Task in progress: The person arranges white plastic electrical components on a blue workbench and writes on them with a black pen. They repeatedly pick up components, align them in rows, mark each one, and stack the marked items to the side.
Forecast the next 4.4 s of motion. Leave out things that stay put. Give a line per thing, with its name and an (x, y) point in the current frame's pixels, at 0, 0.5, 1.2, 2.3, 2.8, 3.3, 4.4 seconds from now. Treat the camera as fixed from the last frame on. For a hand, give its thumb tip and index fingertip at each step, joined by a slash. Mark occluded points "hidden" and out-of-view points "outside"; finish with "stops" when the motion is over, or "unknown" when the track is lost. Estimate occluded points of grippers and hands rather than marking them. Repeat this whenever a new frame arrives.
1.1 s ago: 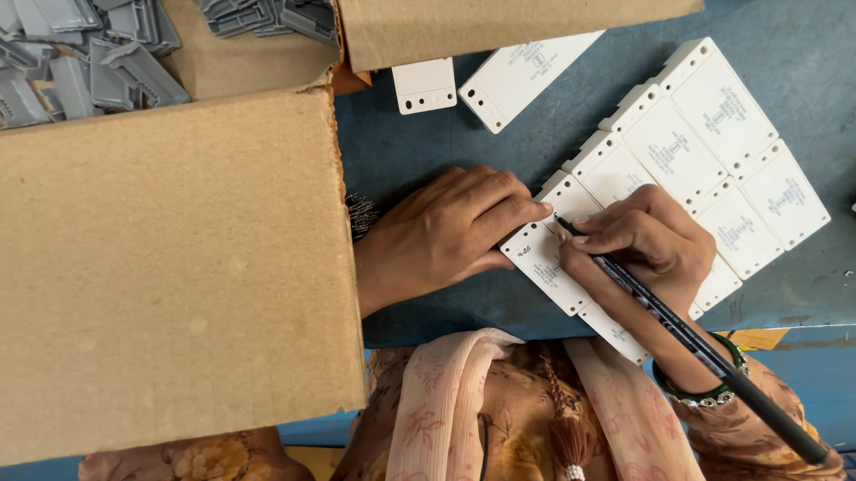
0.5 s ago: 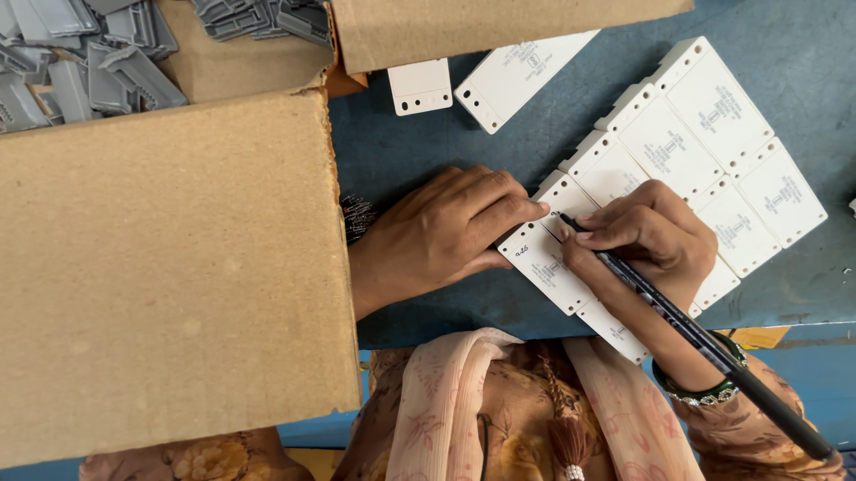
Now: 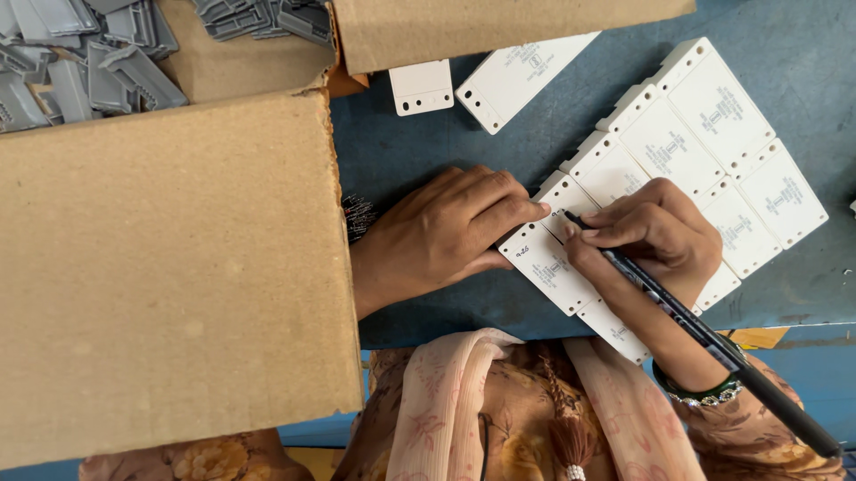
black marker pen: (701, 333) (700, 338) (702, 331) (724, 309) (729, 310) (730, 309) (734, 302)
left hand: (510, 274)/(545, 209) (511, 274)/(545, 210) (509, 273)/(544, 210) (526, 306)/(564, 181) stops
right hand: (568, 239)/(595, 242) (568, 239)/(596, 243) (575, 232)/(601, 238) (592, 213)/(619, 211) (596, 213)/(620, 212) (597, 212)/(620, 212) (603, 204)/(627, 208)

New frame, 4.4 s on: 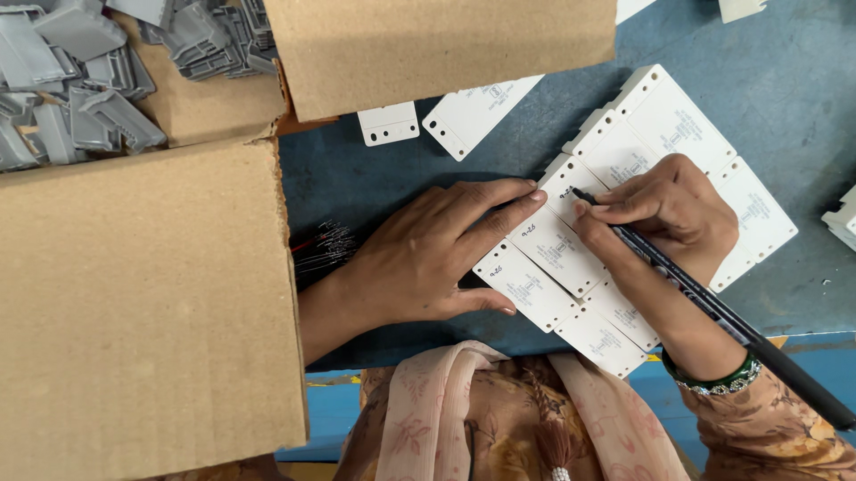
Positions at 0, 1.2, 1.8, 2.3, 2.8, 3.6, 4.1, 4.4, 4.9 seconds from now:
black marker pen: (714, 307) (729, 271) (729, 264) (731, 258) (730, 260) (732, 262) (731, 259) (781, 218) (766, 233)
left hand: (508, 322)/(537, 197) (545, 286)/(557, 158) stops
right hand: (581, 213)/(603, 217) (585, 194)/(605, 186) (589, 191)/(605, 184) (592, 190)/(613, 194) (592, 189)/(611, 191) (592, 182)/(616, 188) (595, 183)/(620, 186) (638, 153)/(665, 156) (620, 165)/(642, 167)

